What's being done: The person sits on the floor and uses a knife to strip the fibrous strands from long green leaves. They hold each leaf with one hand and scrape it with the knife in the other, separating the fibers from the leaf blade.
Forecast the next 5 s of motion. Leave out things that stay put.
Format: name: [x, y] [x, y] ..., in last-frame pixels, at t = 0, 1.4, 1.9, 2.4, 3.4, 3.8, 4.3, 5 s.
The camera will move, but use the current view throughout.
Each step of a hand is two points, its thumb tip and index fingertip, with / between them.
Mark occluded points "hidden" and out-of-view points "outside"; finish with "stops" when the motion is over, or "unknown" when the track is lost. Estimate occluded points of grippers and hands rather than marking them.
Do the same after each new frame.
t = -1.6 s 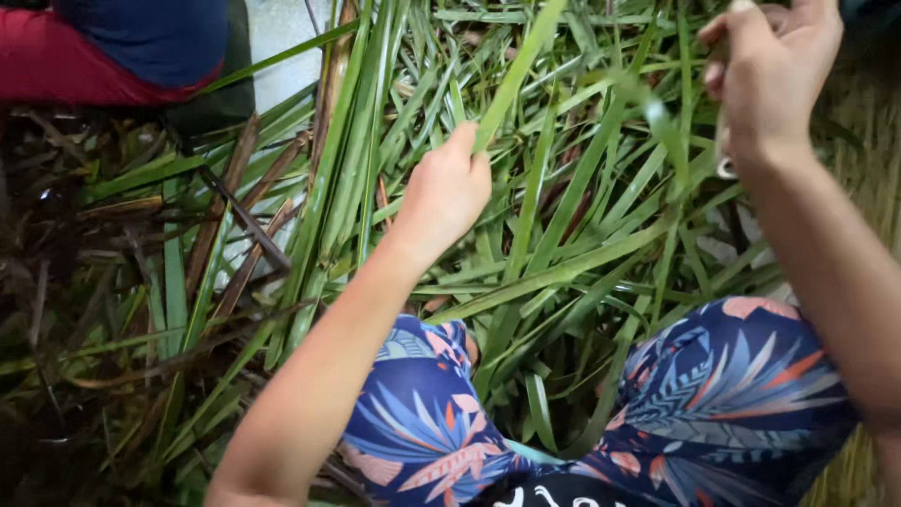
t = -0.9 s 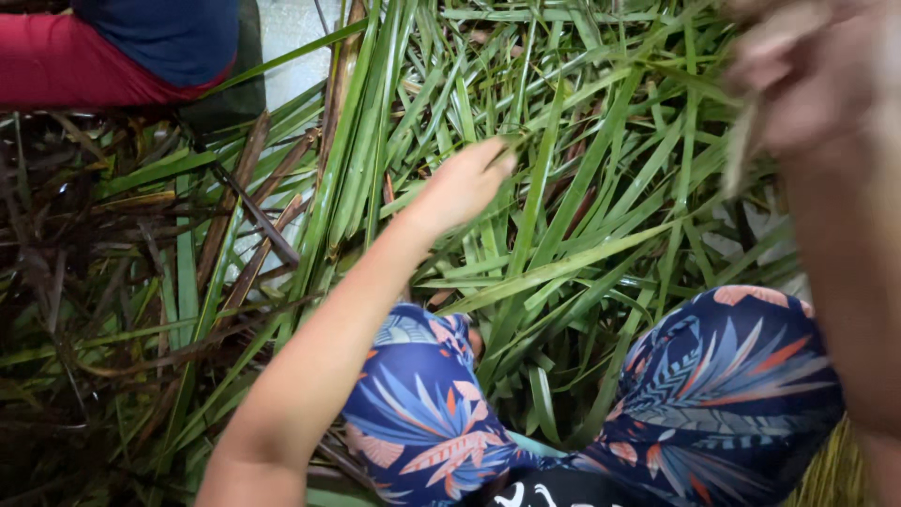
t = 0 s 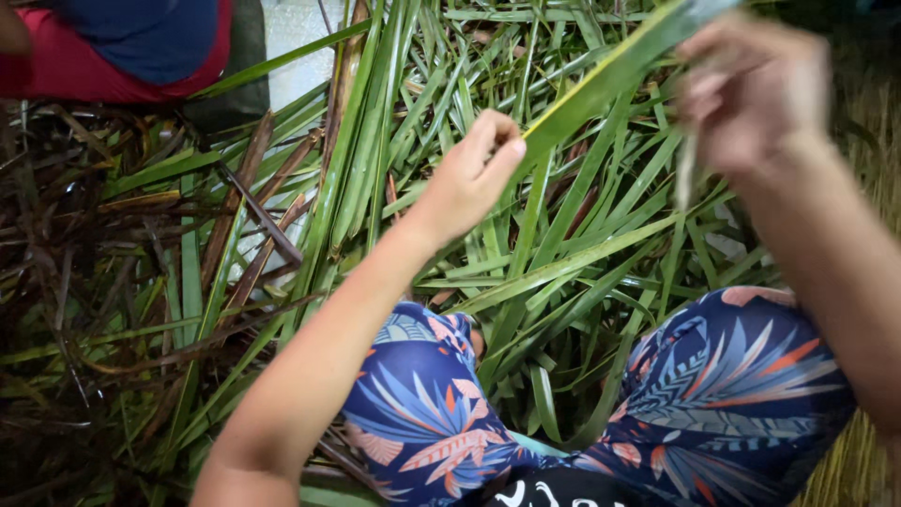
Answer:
small metal knife: [697, 106] [572, 150] [580, 138] [614, 112] [726, 63] [603, 140] [629, 129] [653, 108]
long green palm leaf with yellow midrib: [598, 82] [589, 61] [568, 78] [551, 63] [599, 70] [563, 70] [574, 78] [572, 69]
left hand: [525, 157]/[527, 156] [536, 119]/[560, 109] [536, 118]/[539, 152] [507, 138]/[516, 169] [539, 158]/[521, 186] [530, 151]/[510, 150] [504, 153]/[506, 146] [505, 145]/[507, 143]
right hand: [705, 54]/[713, 63] [563, 150]/[528, 104] [577, 144]/[538, 96] [595, 122]/[577, 71] [723, 31]/[752, 33] [593, 135]/[571, 84] [621, 118]/[607, 63] [645, 79]/[630, 24]

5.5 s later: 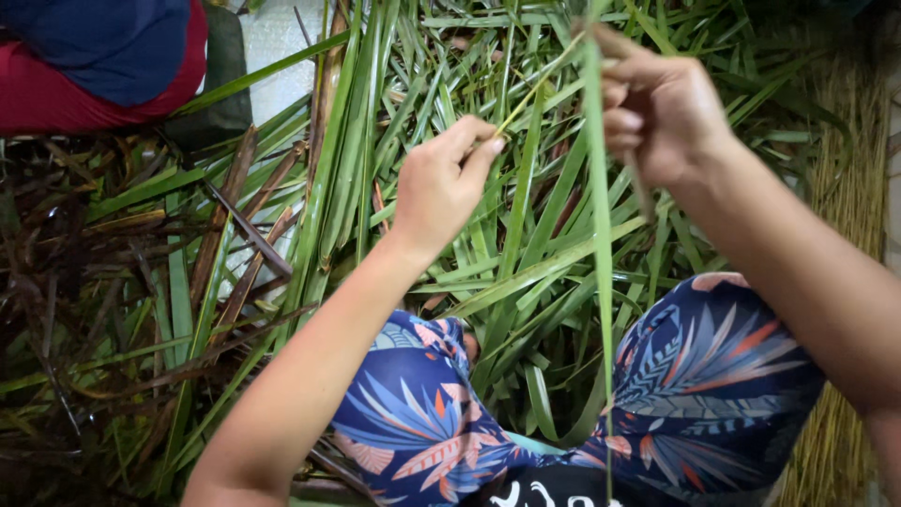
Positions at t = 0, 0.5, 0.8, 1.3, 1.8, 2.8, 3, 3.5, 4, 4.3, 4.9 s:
small metal knife: [615, 106] [590, 130] [626, 111] [585, 134] [650, 102] [593, 147] [613, 129] [697, 99] [575, 143] [701, 86] [584, 119]
long green palm leaf with yellow midrib: [546, 77] [538, 85] [547, 83] [536, 87] [556, 87] [549, 85] [553, 85] [577, 81] [517, 107] [552, 92] [473, 92]
left hand: [499, 152]/[504, 152] [502, 146]/[506, 140] [490, 159]/[499, 155] [502, 155]/[512, 141] [492, 174]/[497, 161] [510, 146]/[522, 139] [507, 158]/[514, 146] [503, 166]/[512, 159] [496, 160]/[503, 159] [480, 216]/[471, 223] [410, 93]/[441, 107]
right hand: [602, 84]/[581, 41] [579, 115]/[562, 68] [610, 82]/[599, 41] [573, 121]/[553, 75] [639, 70]/[617, 18] [577, 130]/[546, 83] [603, 98]/[579, 54] [692, 46]/[721, 54] [566, 144]/[531, 117] outside/[747, 22] [577, 103]/[555, 75]

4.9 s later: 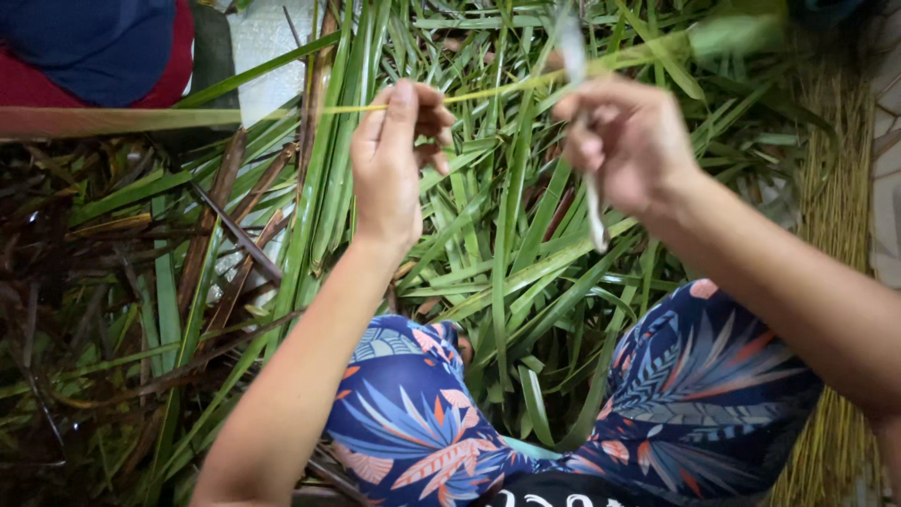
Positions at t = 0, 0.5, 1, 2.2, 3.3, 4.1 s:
small metal knife: [583, 124] [599, 132] [572, 135] [584, 138] [568, 151] [560, 171]
long green palm leaf with yellow midrib: [472, 96] [541, 121] [528, 123] [514, 143] [507, 126] [506, 131]
left hand: [407, 97]/[439, 111] [521, 170]/[530, 165] [516, 144]/[523, 136] [500, 174]/[516, 189] [492, 160]/[506, 170] [491, 165]/[502, 172]
right hand: [576, 107]/[553, 78] [596, 110]/[585, 90] [570, 136]/[555, 127] [570, 140]/[580, 141] [557, 139]/[529, 104] [539, 158]/[515, 138]

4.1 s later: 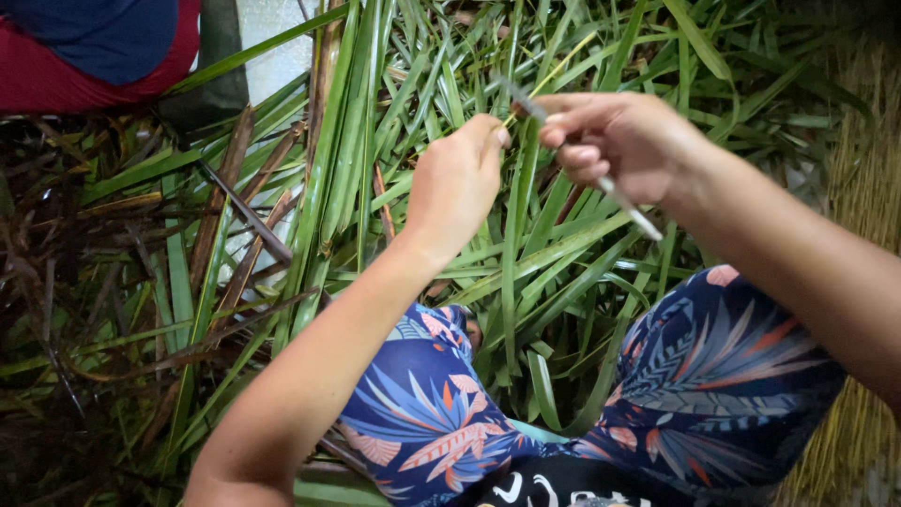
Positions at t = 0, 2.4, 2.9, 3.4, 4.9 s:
small metal knife: [574, 152] [669, 121] [564, 133] [571, 140] [618, 128]
long green palm leaf: hidden [355, 125] [379, 10] outside outside
left hand: [501, 146]/[514, 154] [376, 256]/[362, 257] [408, 177]/[409, 189] [527, 142]/[545, 105] [496, 98]/[518, 101]
right hand: [553, 138]/[527, 118] [665, 135]/[650, 120] [555, 154]/[535, 120] [554, 140]/[546, 96] [606, 148]/[567, 117]

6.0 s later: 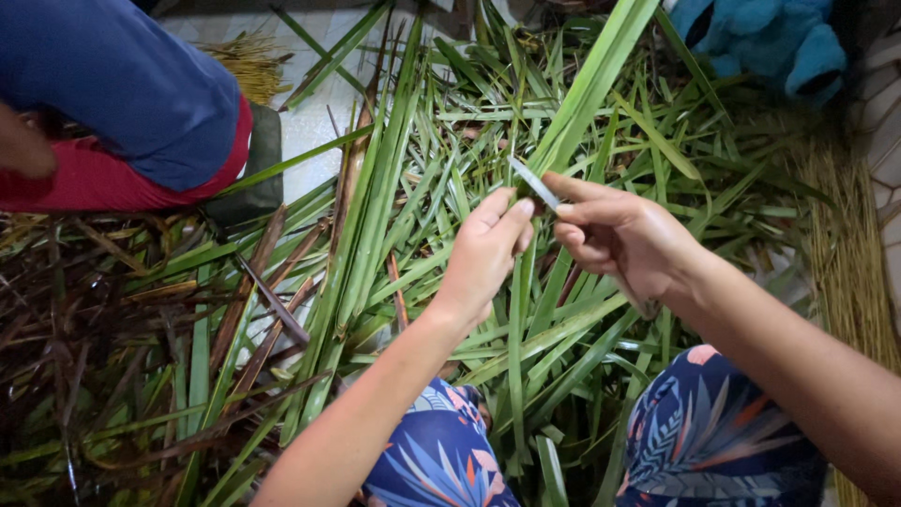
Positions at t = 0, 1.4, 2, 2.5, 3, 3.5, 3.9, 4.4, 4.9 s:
small metal knife: [570, 220] [591, 205] [636, 162] [577, 205] [588, 207] [637, 165] [616, 186] [627, 171] [582, 203]
long green palm leaf: [588, 92] [619, 75] [618, 110] [593, 95] [608, 112] [599, 127] [607, 111] [611, 112] [586, 107]
left hand: [528, 217]/[544, 209] [536, 229]/[554, 227] [535, 239]/[549, 226] [516, 234]/[530, 237] [519, 238]/[525, 248] [529, 239]/[536, 237] [525, 240]/[527, 226] [519, 250]/[520, 231] [527, 235]/[539, 243]
right hand: [562, 219]/[541, 184] [587, 192]/[572, 165] [639, 152]/[627, 128] [570, 205]/[557, 173] [577, 214]/[566, 207] [626, 182]/[605, 114] [614, 189]/[590, 148] [622, 188]/[618, 134] [582, 199]/[571, 166]

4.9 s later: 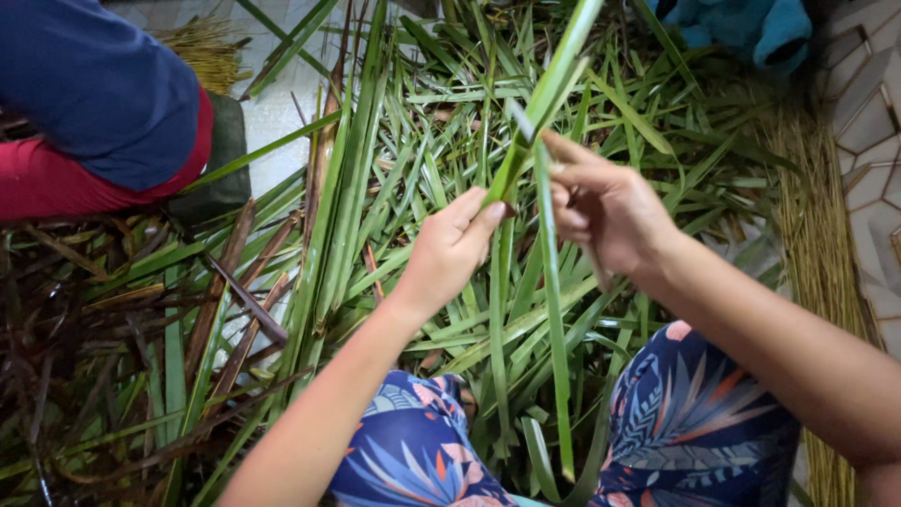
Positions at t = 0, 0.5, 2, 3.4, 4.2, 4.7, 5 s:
small metal knife: [555, 183] [589, 160] [666, 124] [530, 218] [540, 198] [549, 200] [551, 193]
long green palm leaf: [555, 82] [579, 86] [606, 124] [556, 107] [540, 108] [540, 106] [550, 111]
left hand: [500, 218]/[513, 226] [496, 217]/[501, 209] [483, 249]/[491, 266] [494, 199]/[492, 186] [505, 198]/[520, 196] [499, 199]/[517, 202] [493, 201]/[508, 208]
right hand: [554, 179]/[543, 145] [579, 151]/[584, 115] [669, 106]/[656, 111] [525, 220]/[498, 166] [534, 205]/[504, 163] [542, 201]/[508, 172] [548, 201]/[517, 165]

